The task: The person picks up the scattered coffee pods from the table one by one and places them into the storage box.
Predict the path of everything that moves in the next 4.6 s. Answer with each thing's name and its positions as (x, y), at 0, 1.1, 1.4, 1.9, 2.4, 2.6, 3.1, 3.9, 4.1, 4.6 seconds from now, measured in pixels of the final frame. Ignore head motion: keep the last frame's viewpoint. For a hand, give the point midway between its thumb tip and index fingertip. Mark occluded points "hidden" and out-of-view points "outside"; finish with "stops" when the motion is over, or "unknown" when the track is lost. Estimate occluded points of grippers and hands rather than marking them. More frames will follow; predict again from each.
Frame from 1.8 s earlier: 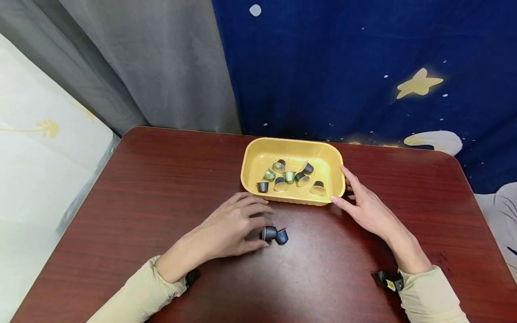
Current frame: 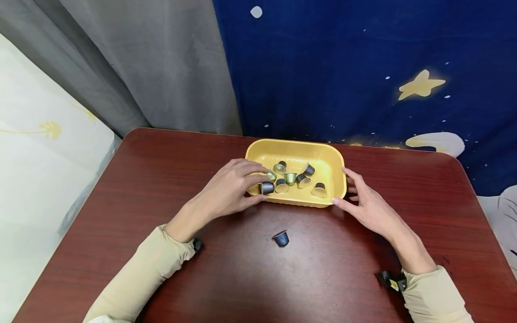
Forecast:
black coffee pod: (267, 188) (269, 175) (269, 171) (270, 167) (270, 165) (269, 163) (270, 163) (266, 158) stops
left hand: (263, 189) (263, 177) (264, 173) (265, 168) (264, 167) (265, 164) (265, 163) (266, 165) (268, 168) (273, 177)

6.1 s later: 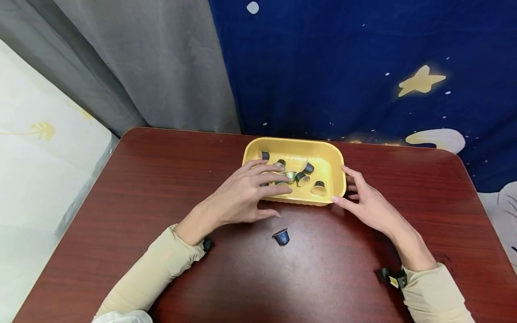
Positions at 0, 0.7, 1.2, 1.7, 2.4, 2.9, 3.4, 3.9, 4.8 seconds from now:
dark blue coffee pod: (282, 237) (282, 237) (282, 237) (282, 238) (282, 238) (282, 239) (283, 243) (284, 245) (280, 208)
left hand: (281, 204) (285, 227) (284, 237) (283, 241) (282, 241) (281, 240) (282, 244) (284, 247) (283, 208)

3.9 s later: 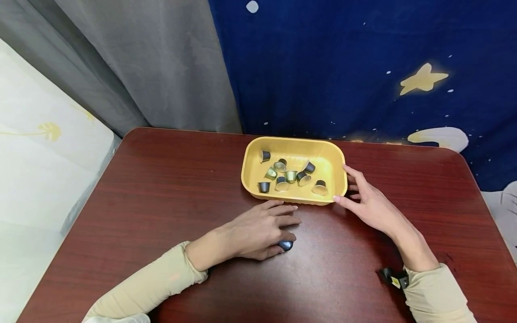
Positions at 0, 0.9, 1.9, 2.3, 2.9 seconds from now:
dark blue coffee pod: (285, 244) (281, 207) (264, 170) (263, 169) hidden
left hand: (285, 247) (283, 207) (264, 171) (262, 169) unknown

